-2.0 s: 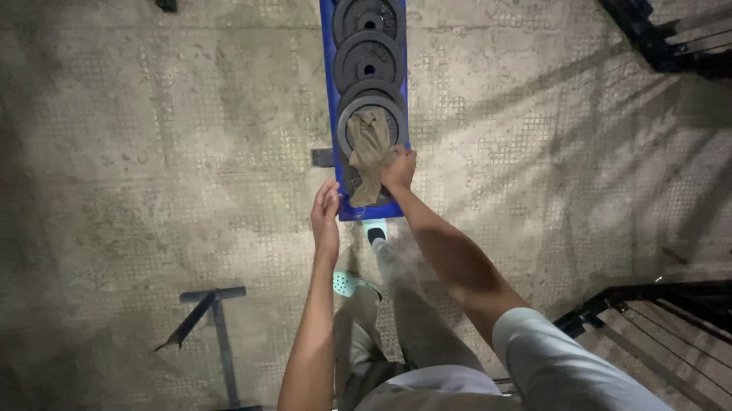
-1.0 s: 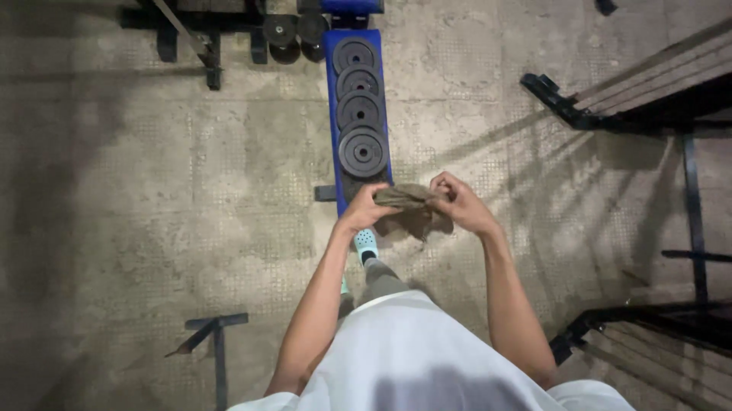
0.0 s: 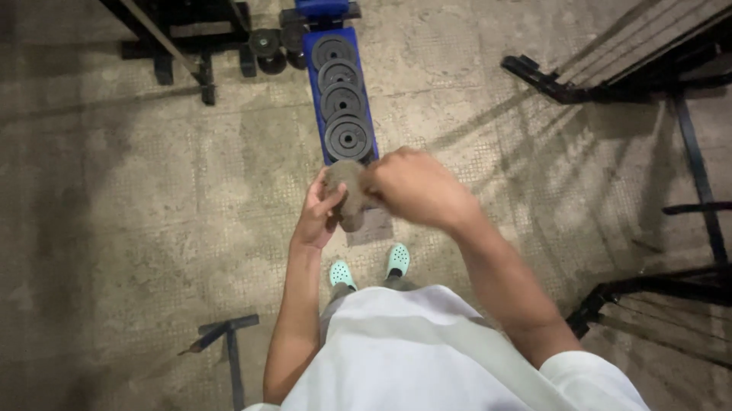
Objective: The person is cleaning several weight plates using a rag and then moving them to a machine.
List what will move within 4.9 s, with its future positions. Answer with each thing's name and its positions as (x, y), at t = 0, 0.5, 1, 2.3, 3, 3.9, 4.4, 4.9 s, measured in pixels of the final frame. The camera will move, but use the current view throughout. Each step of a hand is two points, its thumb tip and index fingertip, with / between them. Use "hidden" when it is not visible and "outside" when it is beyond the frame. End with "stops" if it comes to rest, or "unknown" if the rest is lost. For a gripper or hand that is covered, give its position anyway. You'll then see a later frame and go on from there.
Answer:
brown cloth rag: (348, 191) (367, 179) (367, 157) (406, 148) (419, 150) (402, 153) (403, 125) (419, 130)
left hand: (341, 186)/(337, 164) (361, 183)/(353, 169) (315, 170)/(296, 113) (338, 171)/(342, 159) (355, 151)/(360, 133) (330, 146)/(344, 135) (326, 110)/(329, 113) (335, 105)/(347, 112)
right hand: (376, 199)/(377, 192) (390, 195)/(385, 177) (428, 159)/(407, 137) (448, 130)/(446, 105) (481, 121)/(475, 84) (467, 151)/(458, 135) (473, 114)/(478, 121) (494, 81)/(507, 88)

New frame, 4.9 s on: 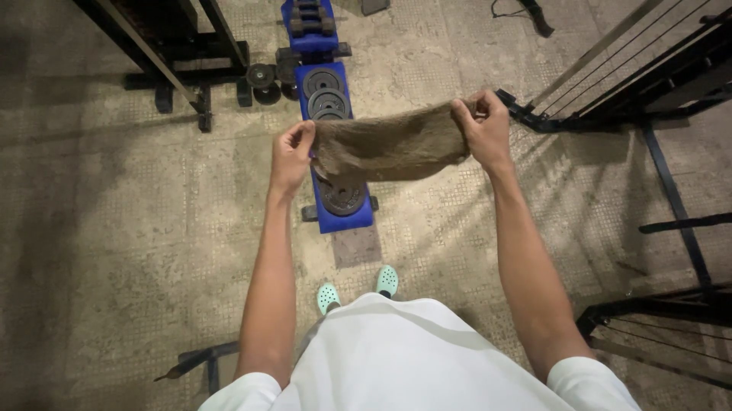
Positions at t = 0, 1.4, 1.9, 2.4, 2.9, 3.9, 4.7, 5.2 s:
brown cloth rag: (389, 146) (370, 159) (372, 163) (369, 167) (368, 177) (371, 181) (371, 177) (370, 188)
left hand: (311, 124)/(323, 130) (365, 147)/(366, 144) (366, 156)/(370, 149) (361, 155)/(365, 147) (360, 159)/(359, 149) (363, 166)/(371, 166) (335, 156)/(351, 153) (333, 149)/(339, 154)
right hand: (453, 103)/(465, 110) (381, 186)/(384, 180) (371, 195)/(378, 183) (375, 185)/(372, 181) (378, 182)/(381, 176) (366, 224)/(363, 206) (383, 179)/(389, 170) (381, 179)/(390, 168)

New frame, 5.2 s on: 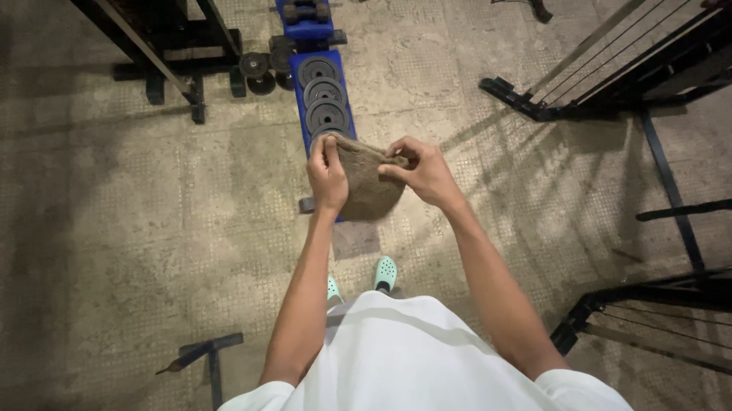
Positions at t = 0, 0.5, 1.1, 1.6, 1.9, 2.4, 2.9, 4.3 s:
brown cloth rag: (369, 177) (357, 190) (357, 205) (359, 204) (375, 171) (379, 146) (330, 140) (317, 137)
left hand: (331, 137)/(337, 142) (328, 148)/(334, 151) (333, 158)/(329, 163) (329, 176)/(325, 182) (334, 175)/(331, 185) (333, 167)/(332, 173) (315, 154)/(310, 152) (307, 159)/(303, 155)
right hand: (381, 168)/(390, 156) (376, 199)/(391, 185) (365, 152)/(364, 146) (379, 156)/(370, 155) (391, 119)/(378, 122) (385, 126)/(371, 132) (330, 151)/(334, 135) (312, 143)/(310, 136)

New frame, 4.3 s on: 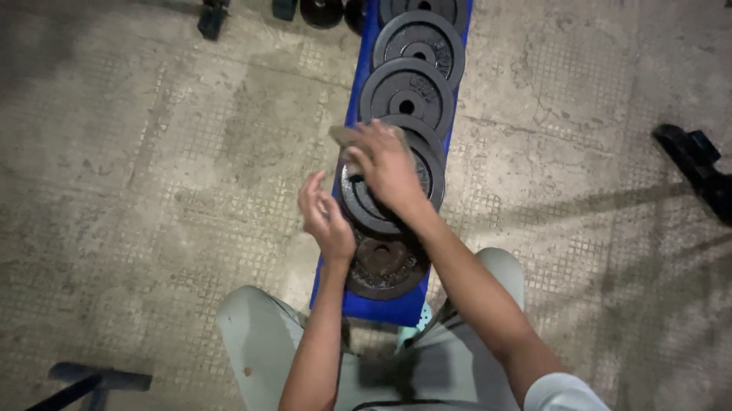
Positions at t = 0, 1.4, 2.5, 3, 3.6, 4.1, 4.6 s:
brown cloth rag: (368, 144) (385, 196) (396, 141) (403, 191) (455, 210) (454, 214) (470, 198)
dark gray weight plate: (389, 185) (389, 185) (389, 185) (389, 185) (399, 175) (402, 176) (411, 171)
left hand: (324, 190)/(322, 172) (324, 195)/(336, 155) (320, 202)/(311, 156) (343, 177)/(331, 154) (359, 162)/(348, 150) (363, 160)/(351, 146) (367, 160)/(349, 141)
right hand: (352, 153)/(354, 134) (350, 223)/(343, 189) (355, 141)/(357, 136) (402, 214)/(393, 211) (438, 187)/(443, 198) (439, 188)/(446, 190) (455, 180)/(464, 167)

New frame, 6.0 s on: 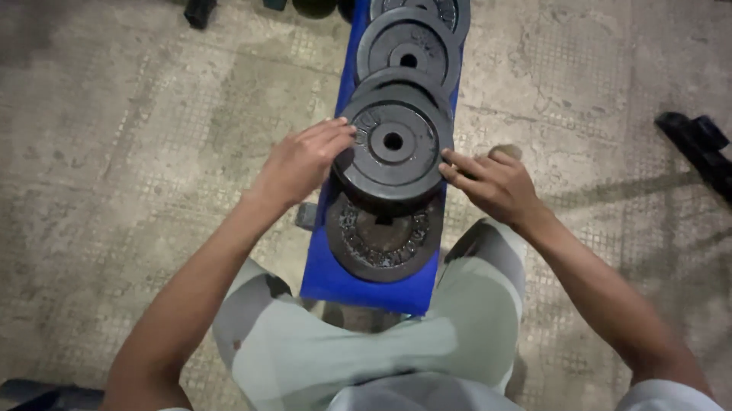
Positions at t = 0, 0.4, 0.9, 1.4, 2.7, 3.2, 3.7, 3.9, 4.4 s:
brown cloth rag: (501, 158) (461, 100) (379, 115) (392, 107) (392, 162) (390, 126) (385, 151) (397, 155) (394, 113)
left hand: (331, 151)/(347, 143) (330, 139)/(330, 120) (346, 131)/(336, 105) (394, 95)/(372, 92) (319, 125)/(328, 101) (325, 128)/(329, 99) (335, 127)/(335, 100) (339, 126)/(336, 102) (344, 126)/(334, 101)
right hand: (460, 182)/(445, 172) (458, 70)/(469, 64) (384, 131)/(398, 96) (388, 120)/(400, 89) (382, 165)/(389, 134) (384, 106)/(388, 83) (381, 179)/(372, 161) (402, 180)/(394, 163) (391, 114)/(393, 99)

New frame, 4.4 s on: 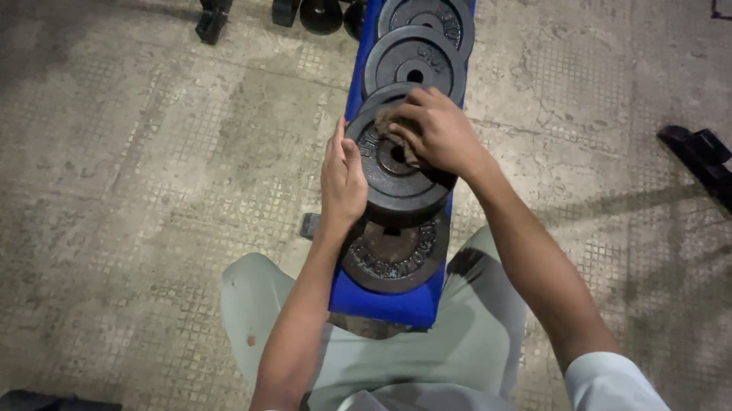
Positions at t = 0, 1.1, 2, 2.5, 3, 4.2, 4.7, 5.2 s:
brown cloth rag: (398, 128) (354, 149) (378, 190) (388, 141) (445, 188) (366, 131) (353, 189) (456, 170)
left hand: (349, 141)/(340, 116) (283, 150)/(313, 122) (294, 144)/(322, 115) (337, 139)/(342, 117) (337, 140)/(344, 116) (276, 156)/(297, 119) (269, 156)/(316, 122) (348, 135)/(342, 120)
right hand: (394, 129)/(397, 115) (330, 135)/(335, 123) (370, 208)/(372, 191) (376, 115)/(383, 104) (449, 175)/(458, 163) (348, 107)/(361, 99) (356, 215)/(351, 202) (452, 187)/(446, 163)

